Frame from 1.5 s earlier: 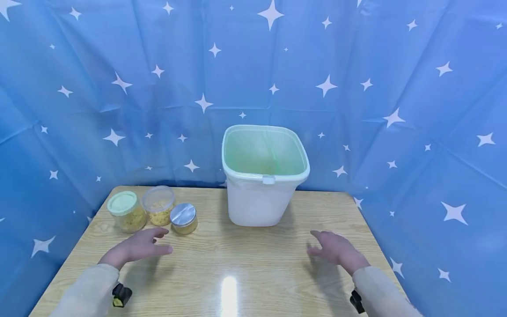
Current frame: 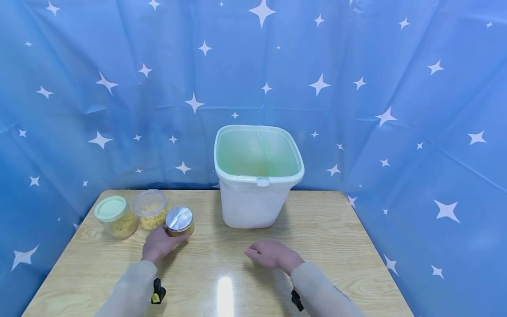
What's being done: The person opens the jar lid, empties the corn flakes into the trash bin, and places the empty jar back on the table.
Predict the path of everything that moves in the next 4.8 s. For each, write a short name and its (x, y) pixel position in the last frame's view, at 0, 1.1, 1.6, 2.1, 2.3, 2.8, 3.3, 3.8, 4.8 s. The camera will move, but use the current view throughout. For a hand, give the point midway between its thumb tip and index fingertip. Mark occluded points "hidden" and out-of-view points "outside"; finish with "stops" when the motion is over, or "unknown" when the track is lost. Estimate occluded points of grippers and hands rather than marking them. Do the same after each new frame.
small clear jar: (181, 228) (182, 231) (185, 234) (196, 237) (203, 242) (218, 249) (222, 251) stops
silver metal jar lid: (179, 218) (183, 220) (188, 224) (206, 232) (215, 237) (230, 244) (234, 244) (232, 246) (235, 249)
left hand: (184, 231) (186, 231) (192, 232) (206, 238) (214, 243) (230, 250) (236, 252) stops
right hand: (254, 252) (246, 256) (246, 254) (244, 248) (242, 252) (235, 247) (237, 248) (236, 254) (240, 249)

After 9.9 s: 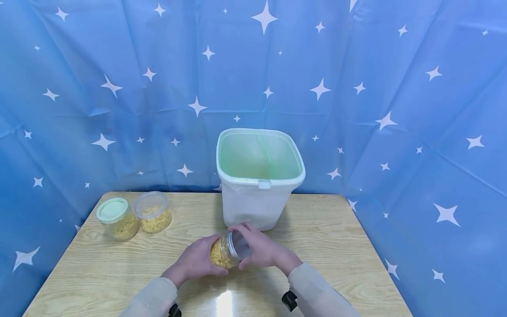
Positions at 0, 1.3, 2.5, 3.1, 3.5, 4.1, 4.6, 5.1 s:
small clear jar: (222, 252) (218, 250) (215, 249) (212, 243) (204, 229) (186, 186) (196, 157) (207, 147)
silver metal jar lid: (238, 246) (289, 243) (308, 248) stops
left hand: (233, 255) (223, 252) (219, 251) (218, 246) (211, 231) (191, 188) (202, 160) (214, 148)
right hand: (240, 248) (293, 242) (318, 252) (321, 241) (317, 213) (315, 179) (303, 175) (302, 178)

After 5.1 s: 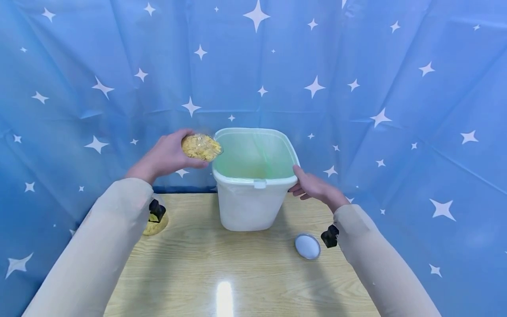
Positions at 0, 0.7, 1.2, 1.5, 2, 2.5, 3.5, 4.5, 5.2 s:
small clear jar: (201, 147) (208, 145) (209, 144) (211, 145) (214, 147) (215, 147) (221, 148) (225, 150) (219, 147)
left hand: (208, 149) (212, 145) (211, 141) (212, 142) (215, 144) (217, 143) (219, 143) (221, 139) (222, 145)

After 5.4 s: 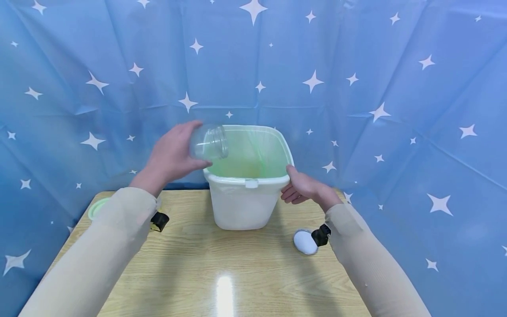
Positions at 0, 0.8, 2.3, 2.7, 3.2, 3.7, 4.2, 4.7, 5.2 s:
small clear jar: (209, 143) (178, 168) (190, 218) stops
left hand: (212, 143) (184, 170) (194, 222) (196, 224) (190, 226) (180, 229) (161, 234) (153, 226) (155, 220)

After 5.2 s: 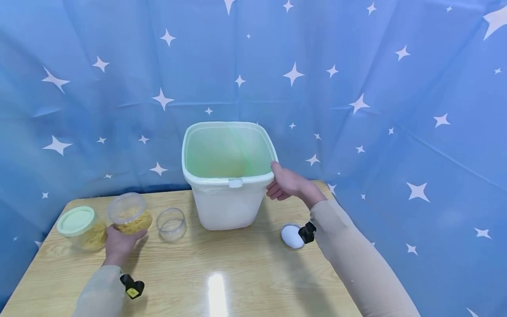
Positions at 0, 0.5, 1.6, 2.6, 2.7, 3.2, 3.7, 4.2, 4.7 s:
corn flake jar with translucent lid: (130, 214) (135, 212) (137, 212) (136, 222) (135, 223) (131, 232) (133, 236) (141, 233) (166, 234)
left hand: (134, 226) (140, 223) (143, 222) (136, 231) (136, 232) (132, 239) (134, 242) (144, 237) (167, 236)

